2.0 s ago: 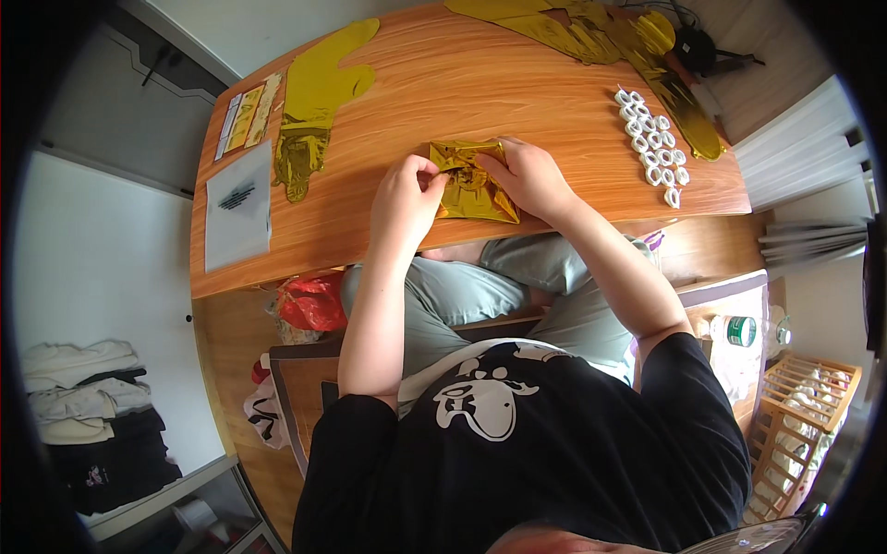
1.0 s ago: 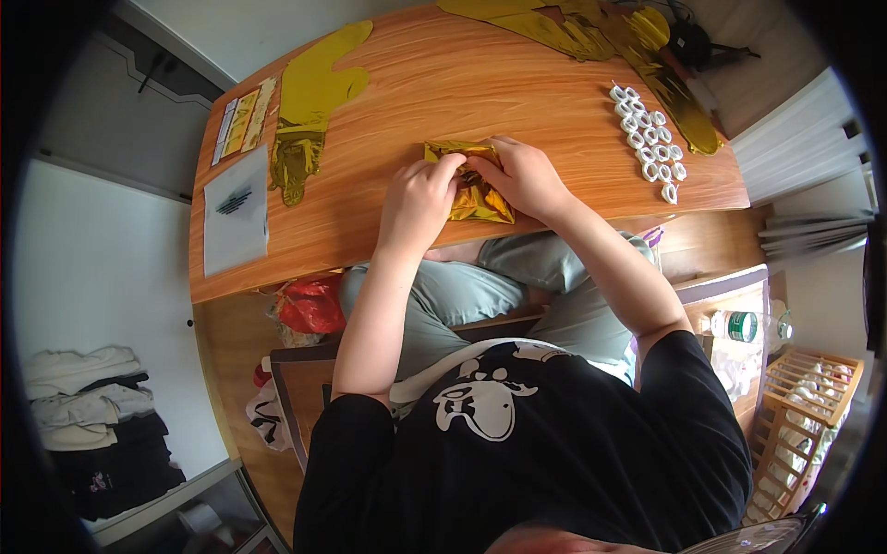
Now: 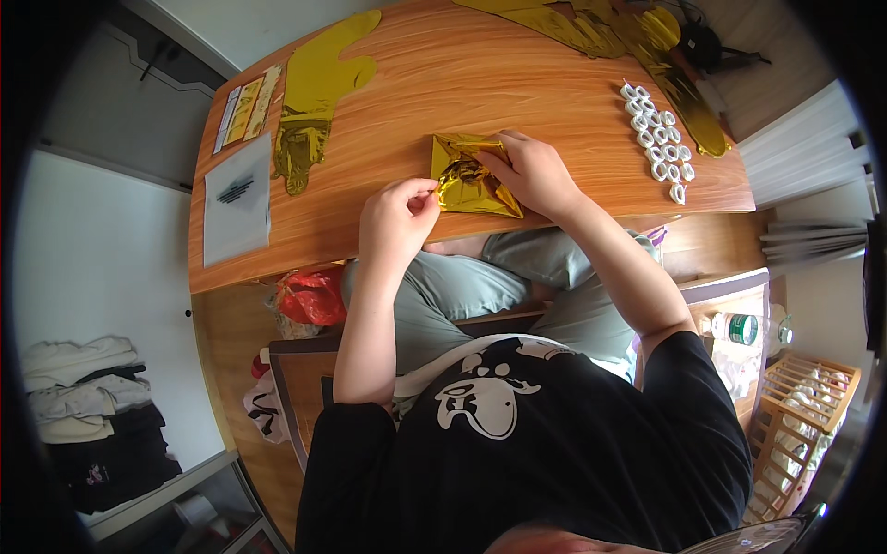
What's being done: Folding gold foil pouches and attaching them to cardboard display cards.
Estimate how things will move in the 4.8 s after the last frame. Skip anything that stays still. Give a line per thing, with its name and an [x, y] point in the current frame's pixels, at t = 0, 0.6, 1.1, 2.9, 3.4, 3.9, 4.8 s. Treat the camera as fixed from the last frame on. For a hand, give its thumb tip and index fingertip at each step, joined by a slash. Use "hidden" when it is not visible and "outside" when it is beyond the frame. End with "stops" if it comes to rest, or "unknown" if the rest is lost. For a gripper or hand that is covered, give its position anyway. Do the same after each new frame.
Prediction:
left hand: [435, 198]/[431, 186] [448, 179]/[437, 149] [449, 178]/[462, 155] [428, 249]/[420, 222] [428, 245]/[414, 215] [434, 244]/[420, 215] [455, 250]/[437, 215]
right hand: [482, 157]/[491, 153] [483, 157]/[490, 152] [483, 153]/[490, 151] [445, 214]/[424, 204] [450, 212]/[430, 209] [445, 210]/[441, 185] [454, 246]/[442, 197]

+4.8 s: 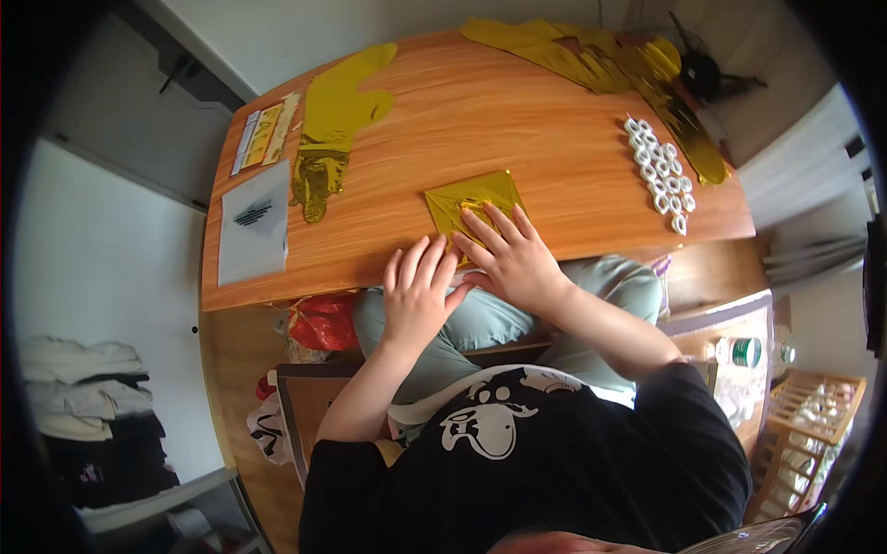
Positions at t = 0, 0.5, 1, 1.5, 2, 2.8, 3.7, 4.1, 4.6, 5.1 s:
folded gold foil pouch: [478, 215] [483, 220] [483, 220] [483, 220] [483, 220] [483, 220] [534, 247] [545, 199] [502, 175] [505, 166]
cardboard display card: [266, 134] [266, 134] [270, 132] [277, 131] [275, 132] [273, 133] [391, 202] [481, 213] [498, 219] [504, 214]
left hand: [468, 285]/[451, 251] [306, 149]/[297, 142] [301, 126]/[288, 128] [307, 126]/[302, 125] [302, 126]/[300, 127] [297, 124]/[297, 129] [346, 166]/[347, 161] [433, 197]/[427, 188] [443, 191]/[447, 189] [440, 185]/[457, 180]
right hand: [467, 282]/[457, 234] [474, 280]/[465, 236] [477, 279]/[470, 234] [476, 276]/[468, 234] [474, 276]/[467, 234] [474, 277]/[465, 233] [547, 283]/[530, 269] [573, 204]/[570, 189] [524, 170]/[517, 151] [529, 165]/[521, 151]

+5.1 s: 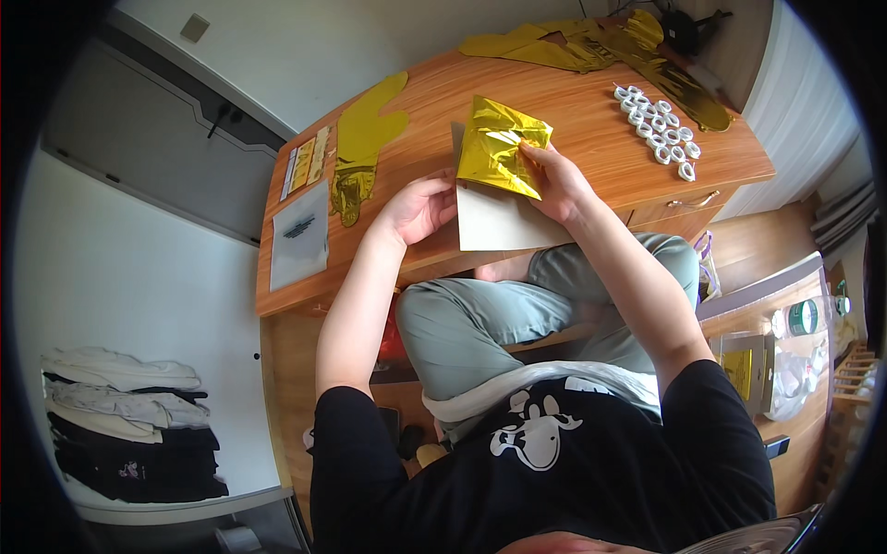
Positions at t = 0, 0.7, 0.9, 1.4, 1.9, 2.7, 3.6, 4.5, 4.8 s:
folded gold foil pouch: [502, 148] [500, 149] [502, 148] [663, 116] [658, 222] [670, 218] [585, 116] [535, 181] [527, 185]
small white ribbon coil: [686, 172] [686, 172] [686, 172] [686, 172] [686, 172] [680, 185] [557, 175] hidden hidden
left hand: [448, 175]/[464, 170] [451, 185]/[466, 173] [453, 186]/[462, 174] [379, 242]/[379, 236] [373, 321]/[373, 318] [373, 321]/[370, 318] [423, 289]/[423, 283] [498, 233]/[486, 206] [498, 221]/[481, 184]
right hand: [523, 143]/[516, 133] [521, 144]/[517, 133] [522, 143]/[518, 133] [683, 132]/[680, 119] [686, 220]/[675, 222] [692, 205]/[680, 201] [601, 113]/[595, 117] [554, 159]/[557, 127] [532, 181]/[527, 148]

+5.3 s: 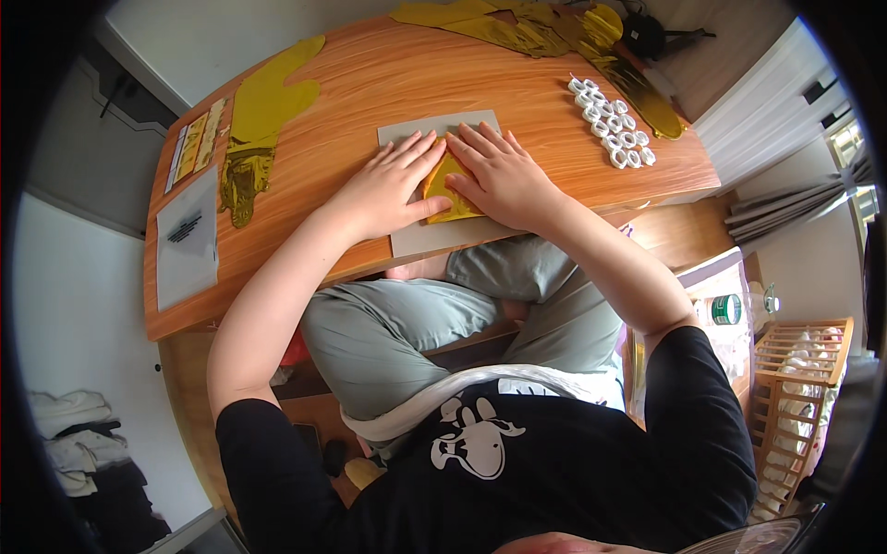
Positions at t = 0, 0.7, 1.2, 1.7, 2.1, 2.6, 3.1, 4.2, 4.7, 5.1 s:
right hand: [450, 180]/[453, 134] [493, 210]/[467, 120] [509, 226]/[469, 113] [468, 187]/[467, 112] [442, 220]/[450, 141] [440, 236]/[441, 153] [433, 223]/[441, 141] [429, 222]/[436, 144] [429, 224]/[447, 141] [480, 131]/[471, 116]

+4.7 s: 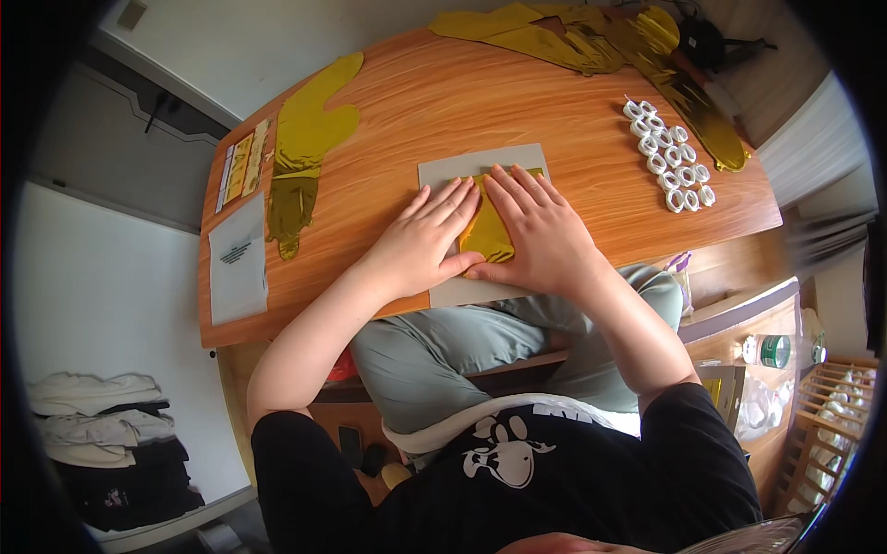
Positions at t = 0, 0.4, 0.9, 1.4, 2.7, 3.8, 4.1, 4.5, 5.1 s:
clear plastic sleeve: [238, 259] [238, 259] [238, 259] [238, 259] [174, 240] [354, 277] [364, 268] [369, 269] [386, 237]
left hand: [474, 254]/[474, 187] [479, 267]/[485, 195] [473, 265]/[481, 199] [449, 274]/[437, 171] [173, 257]/[169, 245] [421, 284]/[418, 231] [435, 268]/[421, 212] [422, 260]/[421, 211] [440, 209]/[433, 167]
right hand: [471, 267]/[491, 177] [522, 175]/[516, 149] [456, 229]/[465, 170] [451, 253]/[462, 172] [462, 246]/[475, 176] [452, 227]/[480, 163] unknown

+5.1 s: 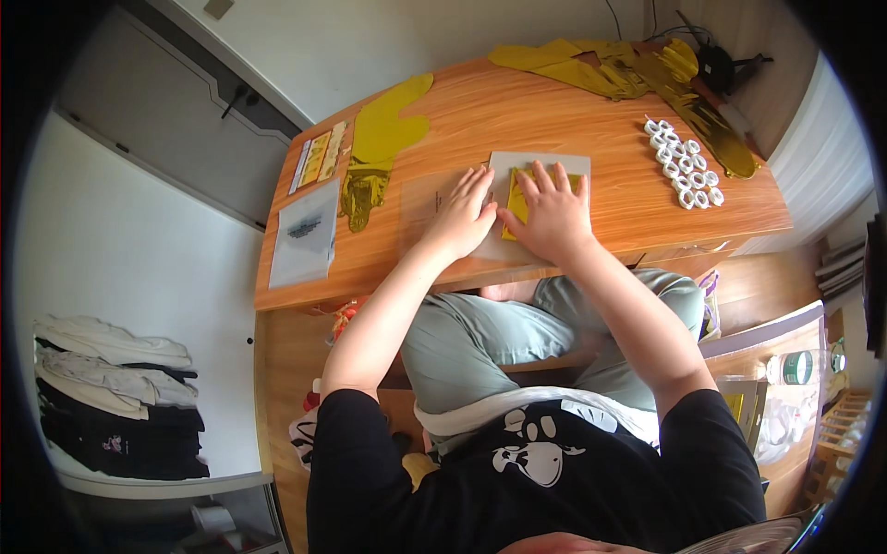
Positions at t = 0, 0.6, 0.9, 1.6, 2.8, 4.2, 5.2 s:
folded gold foil pouch: [542, 205] [546, 214] [550, 208] [526, 206] [513, 210] [479, 212] [482, 209]
cardboard display card: [535, 208] [537, 216] [544, 211] [518, 210] [501, 212] [470, 211] [470, 214]
clear plastic sleeve: [446, 219] [443, 214] [443, 212] [448, 210] [470, 213] hidden [469, 216]
right hand: [505, 211]/[528, 169] [507, 217]/[526, 179] [515, 216]/[530, 177] [504, 202]/[509, 167] [547, 246]/[537, 204] [517, 241]/[514, 213] [725, 162]/[727, 159]

